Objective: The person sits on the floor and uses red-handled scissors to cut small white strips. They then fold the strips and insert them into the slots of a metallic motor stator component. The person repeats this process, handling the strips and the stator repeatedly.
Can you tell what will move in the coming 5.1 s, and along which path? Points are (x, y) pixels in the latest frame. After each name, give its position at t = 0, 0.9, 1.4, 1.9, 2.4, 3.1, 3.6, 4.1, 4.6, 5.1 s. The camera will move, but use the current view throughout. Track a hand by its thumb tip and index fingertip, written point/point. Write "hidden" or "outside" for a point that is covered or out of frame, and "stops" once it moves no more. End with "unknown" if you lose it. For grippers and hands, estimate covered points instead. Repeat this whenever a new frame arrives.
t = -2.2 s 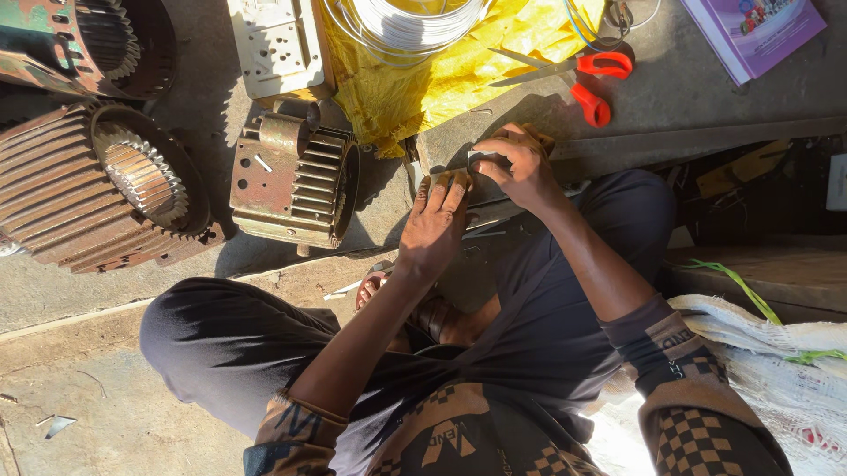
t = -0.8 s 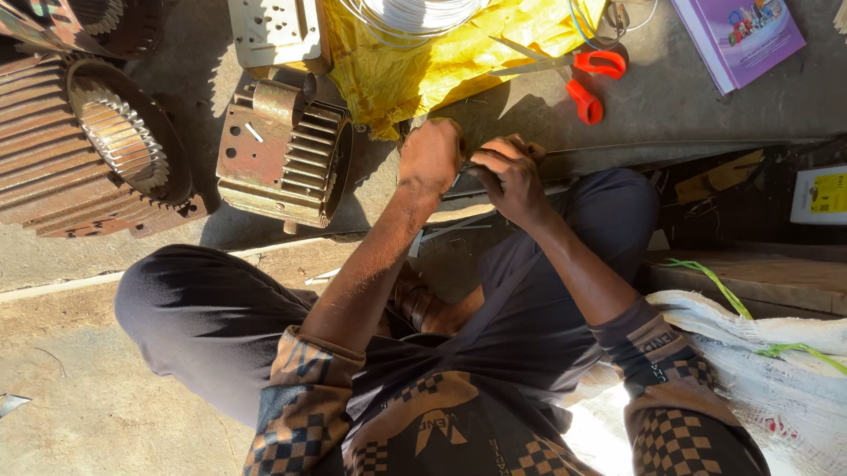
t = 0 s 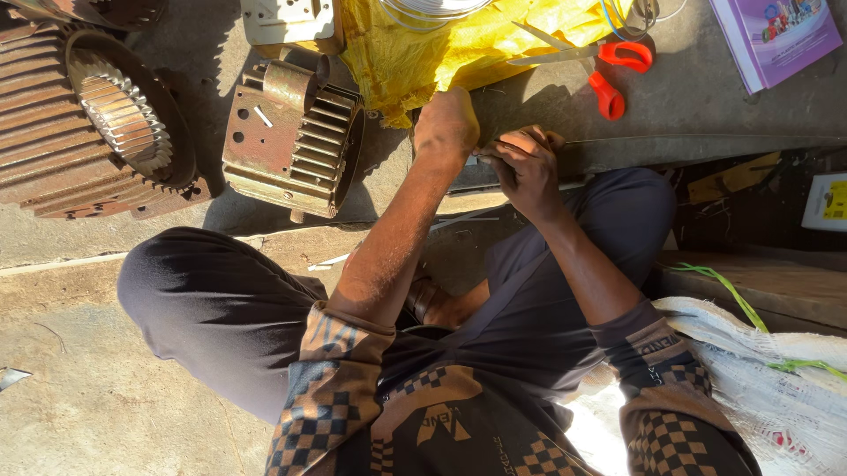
long steel ruler: (662, 138) (661, 175) (675, 172) (693, 163) (697, 157) (701, 143) (685, 142) (656, 144) (665, 166) (661, 162)
small white paper strip: hidden hidden (454, 152) (444, 150) (450, 148) (452, 161) (451, 160) (454, 168) (471, 167) (452, 129)
left hand: (465, 123)/(460, 126) (461, 151)/(472, 137) (444, 143)/(431, 131) (459, 179)/(464, 163) (456, 187)/(465, 162) (473, 202)/(478, 172) (480, 220)/(469, 179) (470, 215)/(471, 187) (462, 159)/(464, 155) (465, 129)/(463, 131)
right hand: (488, 157)/(489, 149) (484, 191)/(483, 166) (481, 193)/(490, 162) (482, 194)/(491, 163) (494, 190)/(494, 176) (499, 158)/(507, 151) (488, 155)/(501, 146) (486, 150)/(507, 148) (497, 156)/(499, 149) (496, 172)/(484, 160)

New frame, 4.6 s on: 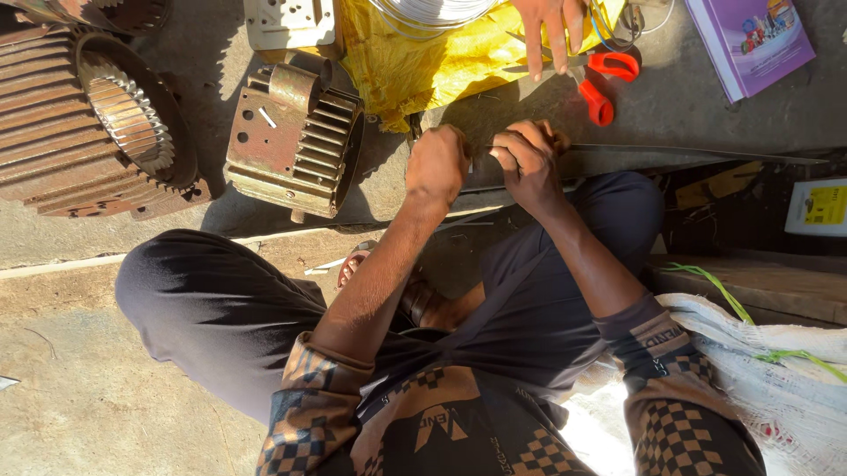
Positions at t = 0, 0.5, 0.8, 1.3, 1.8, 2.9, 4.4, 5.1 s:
long steel ruler: (655, 149) (655, 151) (649, 151) (662, 139) (629, 136) stops
small white paper strip: (468, 163) (450, 126) (439, 103) (455, 138) (474, 180) (423, 292) hidden hidden
left hand: (459, 155)/(461, 152) (463, 126)/(461, 128) (465, 143)/(459, 131) (475, 159)/(474, 136) (458, 169)/(460, 173) (422, 295)/(426, 275) (286, 219)/(290, 221) (286, 217)/(289, 219)
right hand: (494, 151)/(496, 144) (493, 167)/(481, 155) (499, 175)/(482, 154) (507, 149)/(500, 136) (470, 199)/(487, 182) (417, 314)/(425, 291) (374, 175)/(371, 170) (377, 181)/(371, 171)

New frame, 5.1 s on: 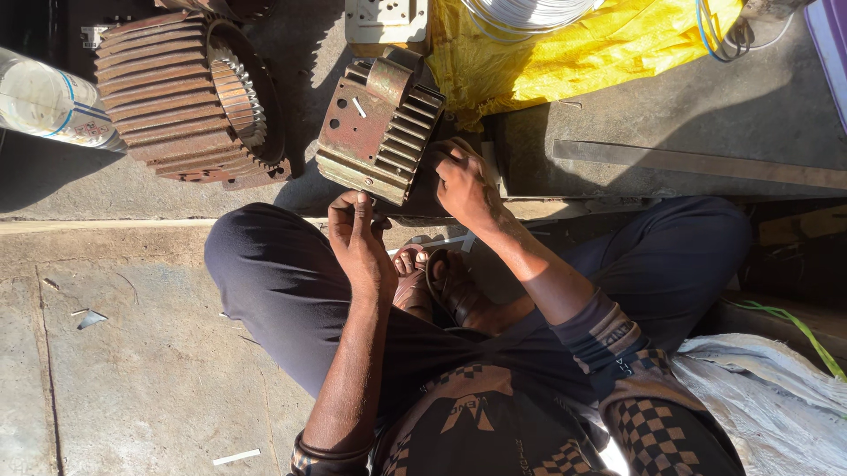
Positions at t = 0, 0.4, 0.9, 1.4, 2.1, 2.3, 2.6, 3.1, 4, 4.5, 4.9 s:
small white paper strip: hidden hidden hidden hidden hidden hidden hidden hidden (505, 211) (499, 261) (505, 272)
left hand: (361, 197)/(362, 199) (368, 197)/(363, 196) (306, 102)/(309, 100) (318, 116)/(332, 125) (325, 123)/(335, 132) (328, 120)/(337, 129) (340, 115)/(348, 124) (339, 92)/(342, 87) (511, 259)/(479, 216) (488, 250)/(490, 240) (492, 264)/(495, 254)
right hand: (443, 178)/(439, 167) (446, 178)/(440, 162) (438, 176)/(445, 167) (456, 162)/(442, 148) (457, 152)/(448, 136) (459, 153)/(448, 136) (447, 155)/(442, 140) (512, 170)/(514, 163) (520, 243)/(528, 228) (513, 266)/(516, 244) (508, 259)/(509, 251)

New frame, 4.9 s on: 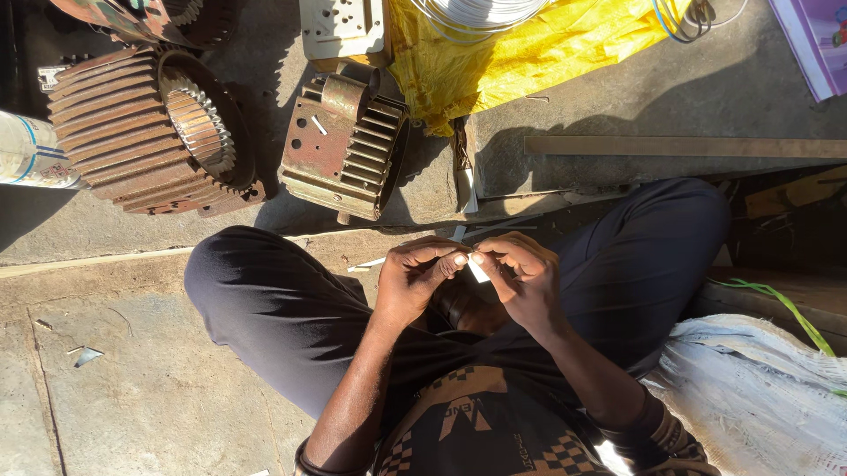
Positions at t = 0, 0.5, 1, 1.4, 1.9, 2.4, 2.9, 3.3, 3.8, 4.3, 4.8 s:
small white paper strip: (476, 268) (478, 275) (480, 280) (487, 267) (490, 271) (497, 276) (501, 274) (501, 283) (481, 270) stops
left hand: (462, 262)/(465, 251) (464, 262)/(470, 251) (464, 268)/(469, 251) (474, 272)/(478, 255) (477, 283)/(482, 265) (482, 290)/(486, 274) (496, 291)/(496, 272) (496, 298)/(494, 281) (474, 271)/(474, 262) (473, 288)/(465, 253) (473, 281)/(470, 269)
right hand: (478, 256)/(479, 247) (480, 259)/(479, 248) (483, 262)/(481, 254) (491, 273)/(493, 253) (500, 274)/(499, 266) (494, 280)/(497, 272) (508, 283)/(513, 259) (502, 285)/(505, 276) (498, 272)/(489, 266) (497, 272)/(500, 260) (483, 274)/(489, 262)

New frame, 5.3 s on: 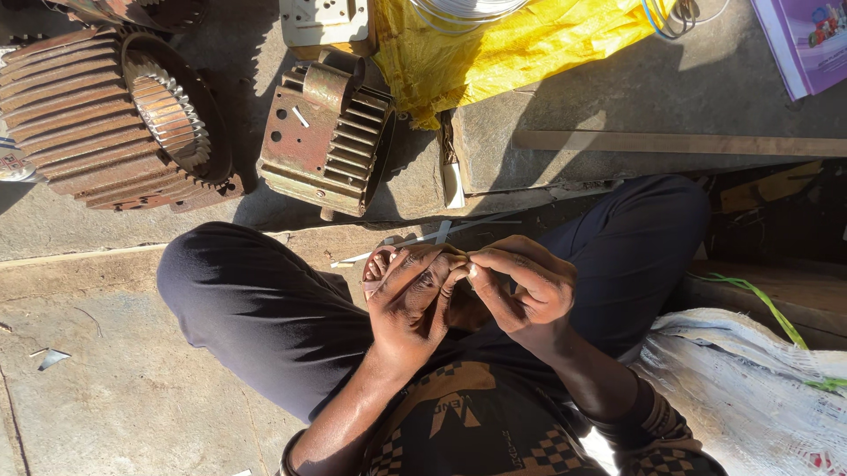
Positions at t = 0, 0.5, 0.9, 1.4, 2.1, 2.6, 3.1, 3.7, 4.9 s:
small white paper strip: (468, 268) (469, 283) (476, 283) (478, 277) (491, 287) (502, 292) (511, 286) (511, 298) (501, 263)
left hand: (461, 275)/(457, 258) (457, 271)/(456, 260) (470, 296)/(466, 284) (468, 285)/(465, 273) (479, 309)/(480, 294) (490, 301)/(487, 292) (499, 299)/(498, 290) (502, 308)/(496, 298) (496, 271)/(497, 259)
right hand: (471, 267)/(475, 251) (469, 275)/(470, 259) (476, 283)/(478, 271) (480, 281)/(481, 266) (488, 299)/(493, 283) (493, 301)/(498, 283) (516, 291)/(511, 278) (512, 306)/(508, 289) (521, 262)/(509, 257)

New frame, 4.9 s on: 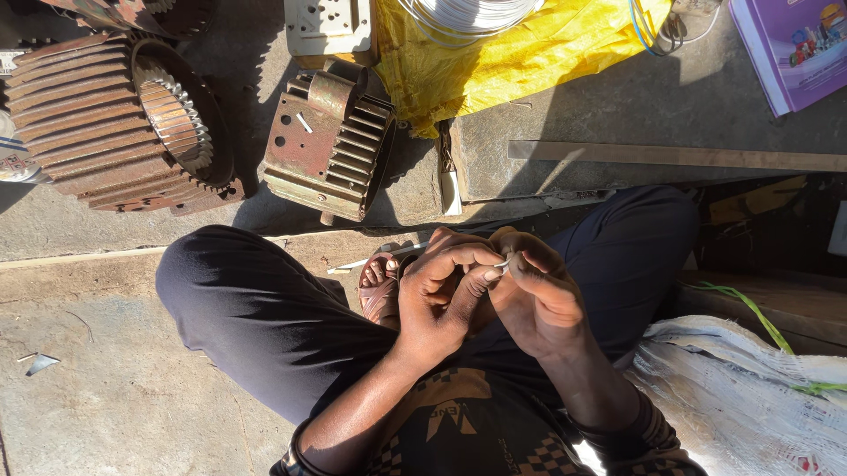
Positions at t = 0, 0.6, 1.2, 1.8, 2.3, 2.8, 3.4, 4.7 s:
long steel ruler: (684, 156) (684, 156) (687, 160) (688, 148) (661, 150) (680, 153) (693, 161) (698, 175)
small white paper strip: (500, 264) (500, 257) (476, 155) (471, 168) (475, 167) (474, 164) (490, 168) (489, 163)
left hand: (495, 272)/(496, 261) (493, 264)/(494, 254) (488, 203)/(497, 172) (516, 223)/(501, 176) (502, 230)/(493, 197) (509, 210)/(494, 183) (487, 149)/(486, 138) (483, 140)/(468, 134)
right hand: (519, 264)/(508, 259) (498, 270)/(505, 247) (524, 191)/(530, 169) (521, 158)/(528, 146) (517, 163)/(522, 153) (516, 147)/(523, 136) (517, 168)/(510, 161) (519, 176)/(517, 164)

